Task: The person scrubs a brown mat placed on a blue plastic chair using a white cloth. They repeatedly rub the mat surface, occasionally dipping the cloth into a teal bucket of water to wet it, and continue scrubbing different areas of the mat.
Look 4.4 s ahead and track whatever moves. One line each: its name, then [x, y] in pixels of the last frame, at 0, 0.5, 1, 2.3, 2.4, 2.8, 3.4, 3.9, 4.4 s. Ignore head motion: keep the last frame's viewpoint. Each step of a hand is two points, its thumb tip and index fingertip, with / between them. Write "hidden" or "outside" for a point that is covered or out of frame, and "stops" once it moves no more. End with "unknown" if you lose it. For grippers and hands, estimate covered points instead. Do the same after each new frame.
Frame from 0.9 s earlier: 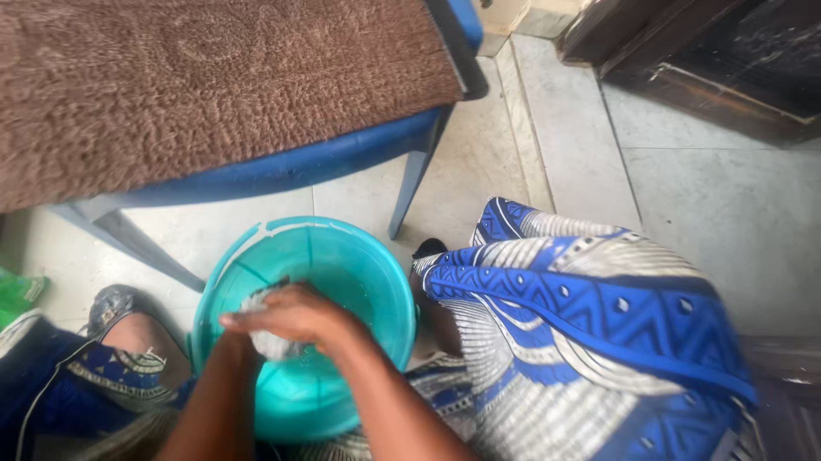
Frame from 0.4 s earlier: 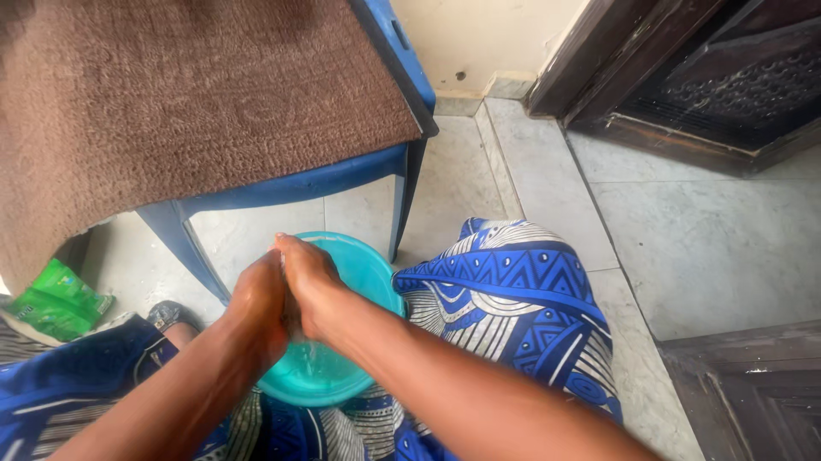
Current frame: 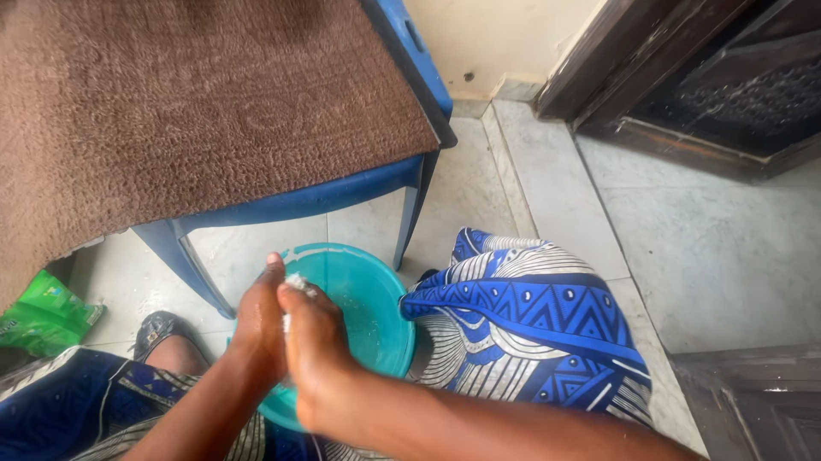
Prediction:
white cloth: [293, 297] [309, 301] [295, 293] [313, 271] [323, 275] [284, 289] [299, 285] [284, 297] [284, 280]
left hand: [275, 265]/[310, 290] [289, 282]/[322, 284] [251, 263]/[299, 284] [314, 276]/[316, 259] [317, 274]/[319, 254] [260, 246]/[298, 275] [300, 280]/[318, 287] [275, 268]/[307, 271] [275, 244]/[306, 263]
right hand: [290, 287]/[275, 297] [310, 270]/[315, 246] [279, 281]/[276, 292] [330, 234]/[302, 252] [333, 239]/[300, 266] [283, 288]/[266, 273] [283, 260]/[287, 301] [276, 265]/[284, 299] [286, 283]/[273, 262]

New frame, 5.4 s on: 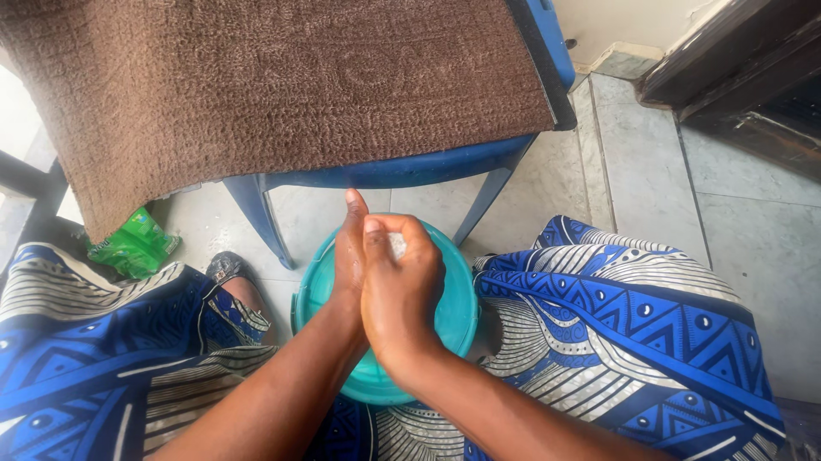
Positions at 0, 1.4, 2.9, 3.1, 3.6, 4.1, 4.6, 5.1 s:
white cloth: [394, 245] [399, 189] [502, 52] [394, 67] [270, 129] [253, 102] [276, 127] [285, 104]
left hand: [350, 199]/[387, 228] [382, 194]/[398, 194] [205, 93]/[160, 64] [225, 100]/[174, 52] [230, 107]/[195, 43] [218, 98]/[189, 48] [228, 119]/[198, 53] [203, 96]/[191, 74]
right hand: [369, 221]/[368, 224] [419, 188]/[397, 121] [479, 73]/[476, 45] [382, 101]/[376, 56] [308, 124]/[308, 102] [296, 94]/[289, 78] [313, 108]/[302, 92] [319, 90]/[314, 77]

